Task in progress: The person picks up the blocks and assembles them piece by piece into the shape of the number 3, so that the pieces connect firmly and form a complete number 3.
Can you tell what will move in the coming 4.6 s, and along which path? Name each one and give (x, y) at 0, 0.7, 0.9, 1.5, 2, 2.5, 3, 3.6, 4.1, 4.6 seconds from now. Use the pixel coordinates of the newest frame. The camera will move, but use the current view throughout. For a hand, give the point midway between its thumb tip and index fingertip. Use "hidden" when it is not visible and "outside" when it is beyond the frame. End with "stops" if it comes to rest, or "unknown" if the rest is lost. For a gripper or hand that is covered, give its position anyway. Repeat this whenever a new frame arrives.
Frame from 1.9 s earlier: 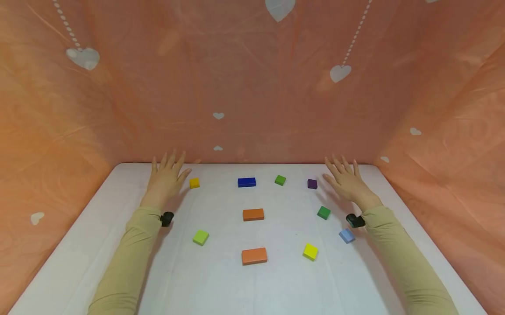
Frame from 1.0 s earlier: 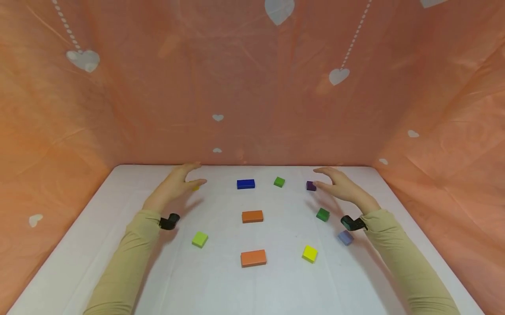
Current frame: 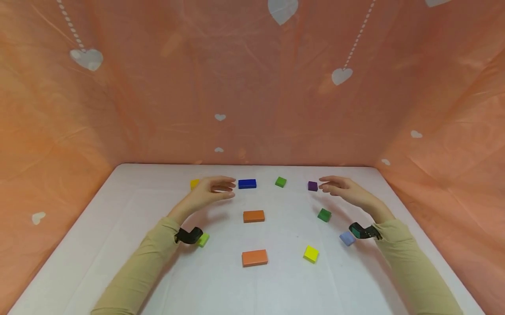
orange rectangular block: (253, 216) (253, 216) (253, 216) (253, 216) (255, 216) (254, 215) (253, 214) (254, 203) stops
dark green square block: (324, 215) (324, 215) (324, 215) (324, 215) (324, 214) (324, 213) (319, 209) (297, 202) (283, 202) (277, 204)
left hand: (231, 189) (243, 204) (245, 207) (249, 212) (250, 216) (248, 218) (247, 215) (249, 205) stops
right hand: (319, 185) (320, 197) (319, 201) (318, 209) (319, 214) (320, 215) (316, 211) (293, 203) (278, 204) (272, 205)

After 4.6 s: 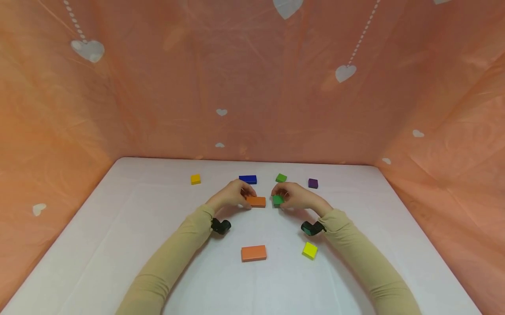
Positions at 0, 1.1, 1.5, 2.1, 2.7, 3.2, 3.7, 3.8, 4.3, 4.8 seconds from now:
right hand: (273, 201) (265, 204) (266, 205) (266, 204) (267, 203) (271, 197) (287, 183) (291, 181) (312, 182) (321, 187)

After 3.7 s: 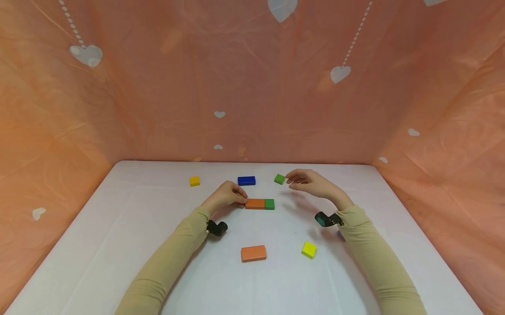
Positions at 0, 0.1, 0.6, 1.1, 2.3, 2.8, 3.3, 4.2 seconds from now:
right hand: (285, 183) (289, 181) (310, 182) (319, 187) (317, 185) (312, 181) (309, 183) (309, 185)

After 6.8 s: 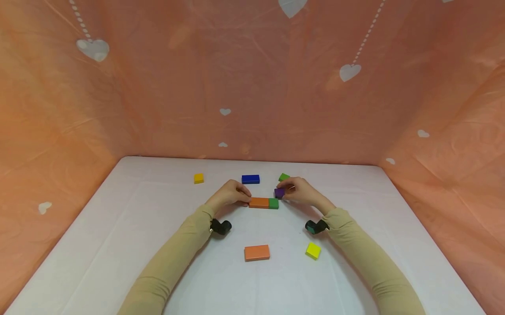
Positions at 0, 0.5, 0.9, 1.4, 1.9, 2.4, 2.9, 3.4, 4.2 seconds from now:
right hand: (277, 193) (278, 195) (278, 195) (279, 196) (278, 196) (278, 197) (278, 196) (281, 193) (313, 192)

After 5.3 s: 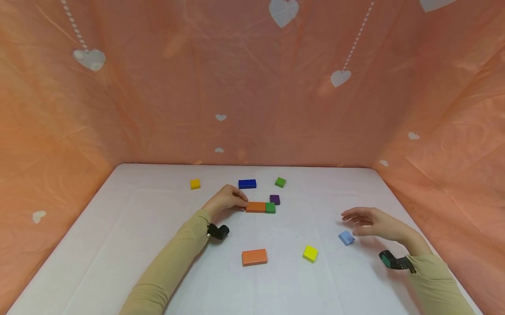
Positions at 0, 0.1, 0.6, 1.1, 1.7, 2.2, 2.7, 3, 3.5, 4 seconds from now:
light blue square block: (346, 238) (346, 238) (346, 238) (346, 238) (346, 236) (344, 233) (331, 221) (317, 217) (298, 216) (288, 216)
right hand: (345, 225) (345, 227) (342, 233) (342, 236) (343, 238) (343, 235) (329, 223) (314, 219) (295, 217) (285, 217)

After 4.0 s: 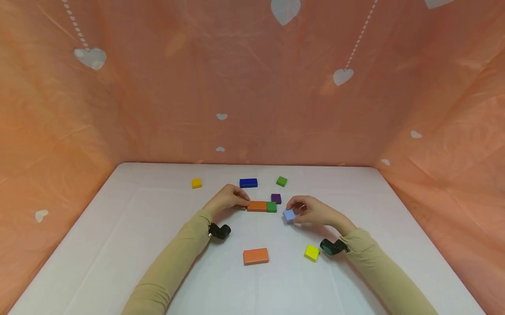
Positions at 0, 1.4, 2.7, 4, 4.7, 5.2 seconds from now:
right hand: (286, 217) (279, 218) (280, 217) (280, 217) (298, 217) (311, 227)

